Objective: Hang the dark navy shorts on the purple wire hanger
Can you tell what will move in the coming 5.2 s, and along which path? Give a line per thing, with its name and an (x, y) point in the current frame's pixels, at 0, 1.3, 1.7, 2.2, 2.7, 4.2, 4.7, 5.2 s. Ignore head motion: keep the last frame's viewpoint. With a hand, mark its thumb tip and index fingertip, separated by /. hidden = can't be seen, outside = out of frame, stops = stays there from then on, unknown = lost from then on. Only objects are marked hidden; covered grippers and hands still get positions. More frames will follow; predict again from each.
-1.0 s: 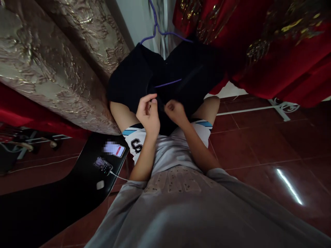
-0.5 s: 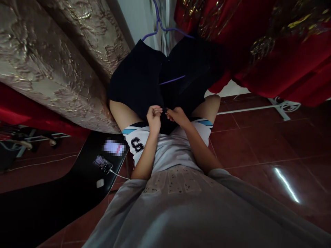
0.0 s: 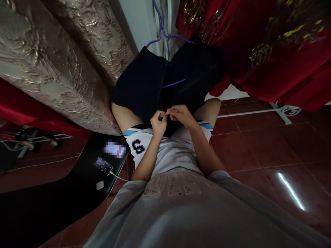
dark navy garment: (165, 83) (169, 89) (171, 81) (194, 83) (193, 87) (165, 108) (168, 101) (153, 110)
left hand: (166, 113)/(166, 115) (177, 73)/(175, 71) (108, 61)/(119, 72) (165, 94)/(166, 98) (174, 98)/(175, 105) (122, 97)/(124, 97) (122, 96)/(124, 91) (114, 98)/(117, 98)
right hand: (164, 107)/(168, 114) (175, 66)/(177, 78) (165, 99)/(169, 106) (168, 109)/(168, 101) (181, 102)/(179, 105) (185, 88)/(191, 93) (194, 77)/(201, 85) (158, 80)/(156, 84)

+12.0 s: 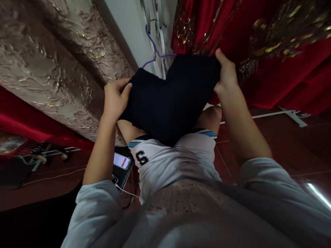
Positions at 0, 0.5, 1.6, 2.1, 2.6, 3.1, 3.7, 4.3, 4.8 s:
dark navy garment: (170, 102) (163, 93) (183, 86) (170, 84) (173, 98) (164, 102) (172, 96) (170, 94) (164, 100)
purple wire hanger: (158, 65) (132, 59) (183, 54) (169, 43) (167, 71) (168, 76) (161, 78) stops
left hand: (134, 85)/(134, 85) (116, 89)/(118, 91) (122, 93)/(140, 102) (126, 96)/(129, 93) unknown

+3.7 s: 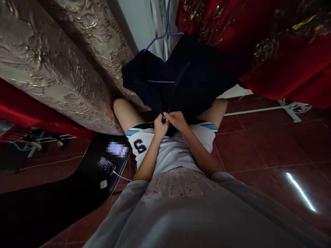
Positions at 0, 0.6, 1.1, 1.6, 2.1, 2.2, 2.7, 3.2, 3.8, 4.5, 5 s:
dark navy garment: (173, 83) (172, 80) (164, 87) (162, 85) (169, 87) (171, 87) (169, 91) (178, 78) (182, 77) (177, 118) (166, 122)
left hand: (168, 119)/(167, 118) (170, 113)/(171, 116) (172, 117)/(170, 121) (178, 111)/(172, 115) (173, 73)/(167, 72) (166, 72)/(158, 69) (153, 59)/(151, 62) (115, 78)/(120, 87) (126, 75)/(131, 77) (175, 104)/(173, 101) (166, 98)/(169, 94)
right hand: (164, 113)/(167, 122) (170, 104)/(171, 112) (175, 78)/(174, 91) (174, 56)/(173, 70) (183, 50)/(180, 65) (184, 54)/(180, 68) (168, 67)/(168, 80) (165, 95)/(167, 102) (171, 101)/(171, 108) (172, 108)/(172, 105) (159, 105)/(160, 105)

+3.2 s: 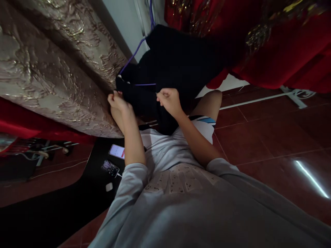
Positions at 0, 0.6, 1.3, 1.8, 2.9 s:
dark navy garment: (171, 76) (175, 74) (174, 116) (162, 121) (164, 100)
left hand: (108, 82)/(114, 90) (118, 77)/(124, 79) (171, 103)/(168, 100) (159, 98)/(162, 93) unknown
right hand: (159, 94)/(162, 101) (165, 99)/(166, 107) (168, 107)/(168, 103) (153, 105)/(155, 105) (182, 78)/(192, 84)

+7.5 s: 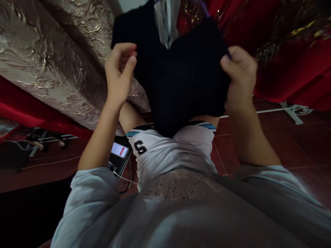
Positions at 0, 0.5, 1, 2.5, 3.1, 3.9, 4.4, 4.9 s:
dark navy garment: (173, 76) (147, 124) (164, 81) (168, 85) (169, 85) (166, 87) (162, 87) (166, 90)
purple wire hanger: (199, 8) (140, 110) (139, 48) (166, 57) stops
left hand: (136, 56)/(138, 46) (146, 127)/(147, 131) (125, 60)/(117, 47) (167, 102)/(163, 107) (166, 92)/(167, 84) (169, 116)/(170, 116) (171, 117)/(167, 120) (171, 73)/(174, 77)
right hand: (221, 61)/(220, 66) (168, 103)/(168, 95) (202, 22)/(206, 41) (170, 111)/(171, 117) (170, 124)/(171, 128) (168, 115)/(168, 121) (169, 65)/(168, 80) (170, 78)/(172, 90)

